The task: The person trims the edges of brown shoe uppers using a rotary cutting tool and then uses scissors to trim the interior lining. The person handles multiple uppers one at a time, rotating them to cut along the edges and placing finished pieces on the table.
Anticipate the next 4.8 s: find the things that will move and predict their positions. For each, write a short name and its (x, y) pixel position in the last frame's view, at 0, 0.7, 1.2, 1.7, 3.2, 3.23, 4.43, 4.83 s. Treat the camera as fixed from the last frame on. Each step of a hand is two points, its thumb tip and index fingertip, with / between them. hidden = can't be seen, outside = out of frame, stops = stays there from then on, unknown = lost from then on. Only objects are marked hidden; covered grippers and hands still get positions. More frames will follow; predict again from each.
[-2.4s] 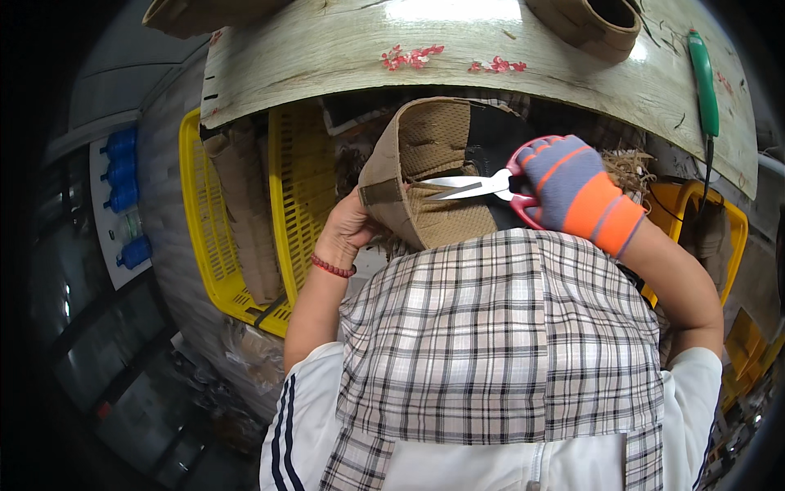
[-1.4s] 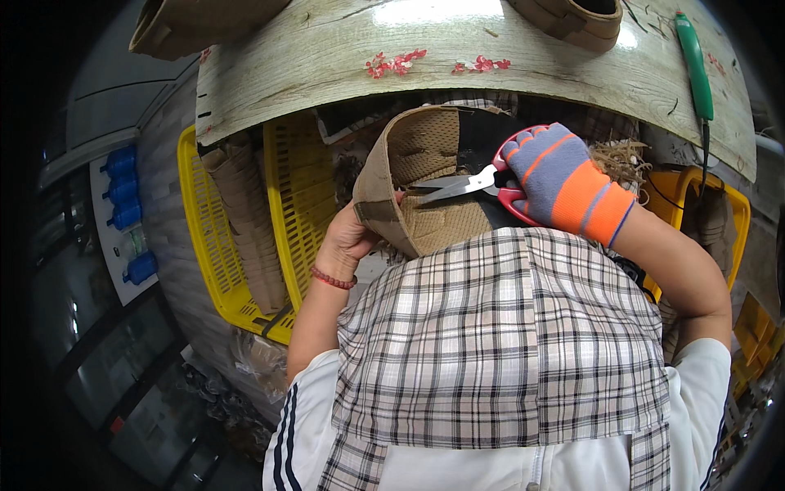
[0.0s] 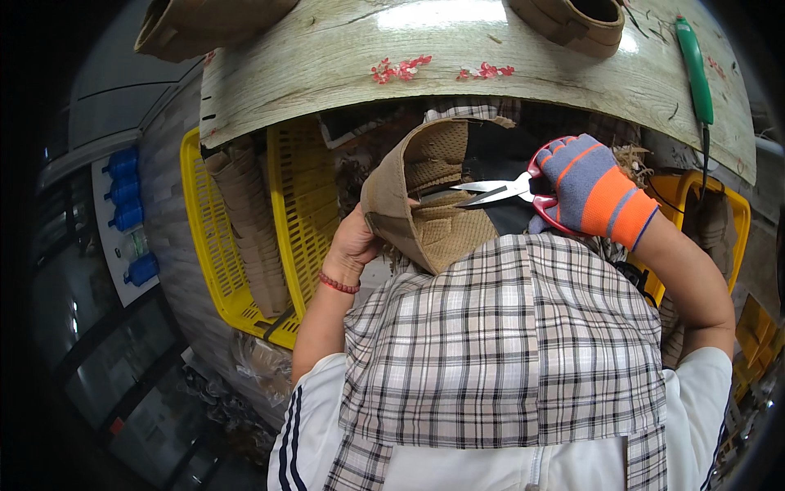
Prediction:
red-handled scissors: (520, 188) (499, 196) (478, 199) (505, 192) (478, 204) (479, 204) (536, 189) (539, 176)
brown shoe upper: (442, 190) (440, 187) (437, 187) (437, 181) (434, 175) (435, 177) outside outside
left hand: (404, 224)/(406, 200) (404, 224)/(407, 199) (394, 211)/(404, 195) (395, 202)/(395, 189) (371, 155)/(393, 151) (373, 156)/(394, 150) outside unknown
right hand: (541, 199)/(543, 172) (522, 215)/(531, 186) (504, 219)/(506, 190) (519, 220)/(539, 193) (486, 216)/(521, 206) (491, 217)/(522, 209) (532, 209)/(537, 209) (539, 207)/(545, 208)

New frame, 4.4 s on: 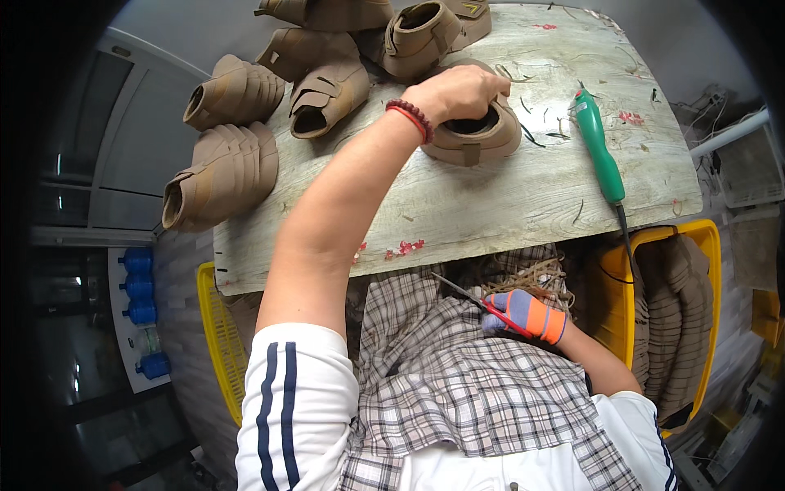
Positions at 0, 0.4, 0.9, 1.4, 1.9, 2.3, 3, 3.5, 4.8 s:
red-handled scissors: (483, 306) (484, 296) (488, 289) (502, 256) (460, 272) (449, 277) (433, 276) (483, 278) (460, 319)
brown shoe upper: (329, 98) (329, 98) (328, 83) (355, 274) (407, 306) (411, 305) (413, 305) (411, 301) (409, 312)
left hand: (479, 98)/(504, 93) (492, 99)/(512, 68) (301, 89)/(328, 70) (303, 283)/(311, 257) (378, 311)/(381, 288) (359, 301)/(376, 282) (377, 301)/(385, 281) (363, 294)/(375, 276) (378, 333)/(382, 321)
right hand: (481, 322)/(488, 319) (485, 319)/(493, 318) (485, 315)/(493, 311) (500, 281)/(502, 253) (481, 272)/(473, 259) (464, 281)/(460, 263) (454, 275)/(445, 257) (497, 280)/(493, 258) (473, 324)/(473, 307)

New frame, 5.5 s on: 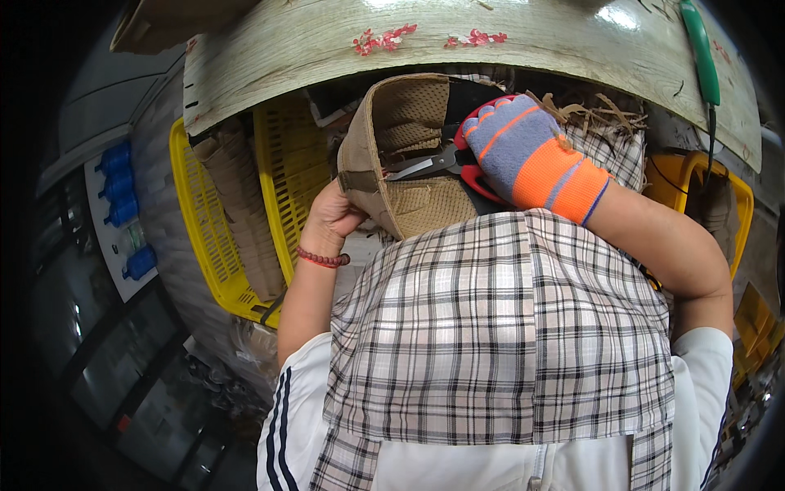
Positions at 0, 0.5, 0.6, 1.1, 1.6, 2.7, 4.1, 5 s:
red-handled scissors: (448, 160) (513, 154) (512, 156) (493, 169) (462, 169) (462, 143) (526, 133) (549, 142)
brown shoe upper: (415, 153) (427, 156) (429, 158) (429, 156) (420, 154) (419, 151) (448, 134) (349, 80)
left hand: (376, 184)/(377, 165) (380, 183)/(382, 163) (383, 186)/(387, 165) (387, 188)/(392, 168) (379, 187)/(385, 171) (360, 145)/(368, 120) (379, 102)/(402, 89) (297, 84)/(303, 51)
right hand: (476, 157)/(475, 142) (526, 183)/(538, 140) (526, 187)/(538, 143) (522, 193)/(531, 165) (492, 194)/(502, 166) (453, 149)/(529, 173) (539, 113)/(549, 181) (561, 172)/(555, 170)

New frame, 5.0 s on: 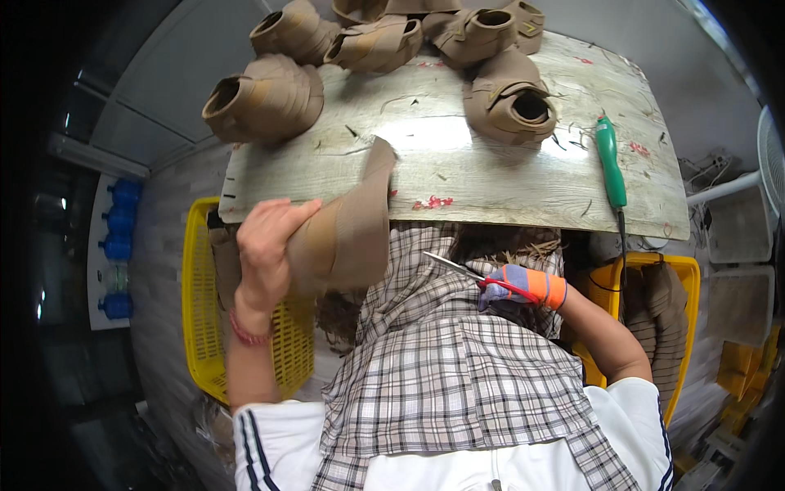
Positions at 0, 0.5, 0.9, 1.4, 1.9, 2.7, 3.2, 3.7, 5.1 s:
red-handled scissors: (482, 280) (471, 261) (468, 269) (474, 262) (483, 265) (480, 186) (518, 252) (517, 254) (469, 262)
brown shoe upper: (343, 231) (525, 101) (504, 104) (516, 97) stops
brown shoe upper: (374, 45) (374, 45) (374, 45) (363, 27) (328, 37) (409, 277) (415, 276) (415, 276) (398, 274)
left hand: (316, 229)/(322, 208) (524, 73)/(542, 74) (515, 75)/(527, 78) (359, 26)/(326, 16) (273, 25)/(273, 25) (334, 258)/(340, 256) (469, 69)/(489, 50) (378, 91)/(397, 89) (350, 271)/(358, 254)
right hand: (490, 302)/(488, 301) (478, 268)/(466, 293) (479, 269)/(465, 297) (484, 270)/(466, 297) (482, 278)/(472, 296) (472, 196)/(475, 220) (503, 269)/(517, 266) (500, 270)/(515, 267) (488, 274)/(484, 249)

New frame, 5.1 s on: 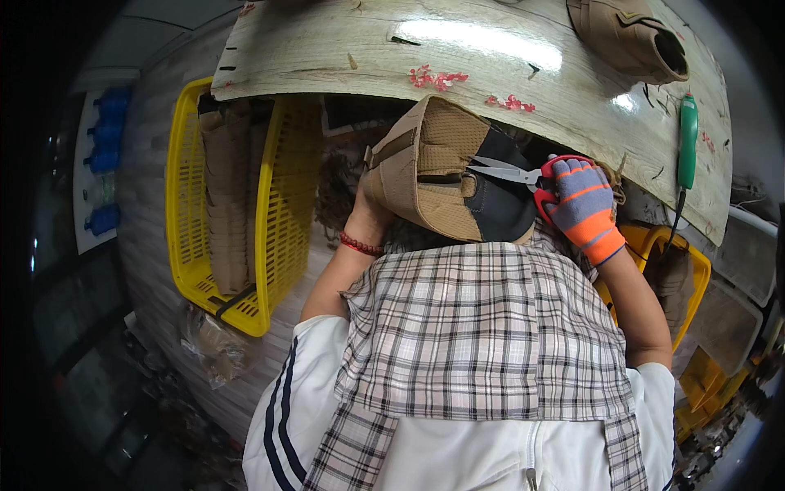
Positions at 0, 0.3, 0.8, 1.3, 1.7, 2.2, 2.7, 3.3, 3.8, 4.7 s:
red-handled scissors: (531, 178) (520, 176) (522, 176) (546, 166) (494, 158) (496, 161) (487, 189) (456, 196) (505, 201) (511, 222)
brown shoe upper: (448, 172) (447, 171) (449, 172) (452, 168) (447, 173) (446, 174) (434, 170) (423, 182) (432, 185) (441, 189)
left hand: (393, 159)/(403, 141) (382, 163)/(404, 145) (374, 158)/(399, 143) (381, 158)/(403, 141) (381, 147)/(414, 132) (399, 142)/(417, 133) (378, 180)/(390, 174) (380, 201)/(385, 188) (385, 202)/(389, 189) (396, 206)/(399, 189)
right hand: (547, 196)/(552, 168) (535, 193)/(541, 165) (536, 196)/(543, 165) (553, 185)/(559, 164) (519, 176)/(519, 145) (520, 173)/(526, 147) (504, 209)/(508, 182) (474, 207)/(480, 186) (516, 215)/(521, 194) (525, 237)/(529, 215)

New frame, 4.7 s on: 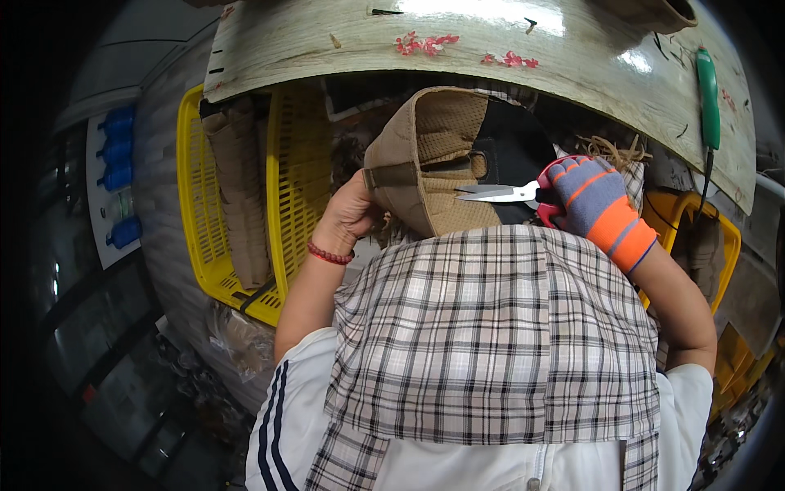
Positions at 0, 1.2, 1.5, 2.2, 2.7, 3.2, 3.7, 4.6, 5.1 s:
red-handled scissors: (527, 193) (513, 180) (516, 179) (484, 184) (482, 184) (474, 180) (511, 167) (477, 153) (529, 170)
brown shoe upper: (448, 162) (442, 165) (440, 164) (435, 162) (432, 161) (433, 160) (439, 163) (432, 157) (451, 142)
left hand: (399, 184)/(402, 167) (403, 197)/(407, 176) (402, 196)/(406, 176) (401, 195)/(407, 174) (393, 193)/(398, 176) (393, 191)/(398, 176) (381, 160)/(375, 149) (384, 135)/(387, 115) (385, 114)/(406, 98)
right hand: (545, 208)/(547, 183) (525, 206)/(541, 171) (529, 204)/(545, 175) (511, 204)/(522, 182) (503, 205)/(516, 183) (495, 203)/(508, 176) (518, 182)/(559, 194) (473, 174)/(522, 187) (544, 169)/(549, 215)

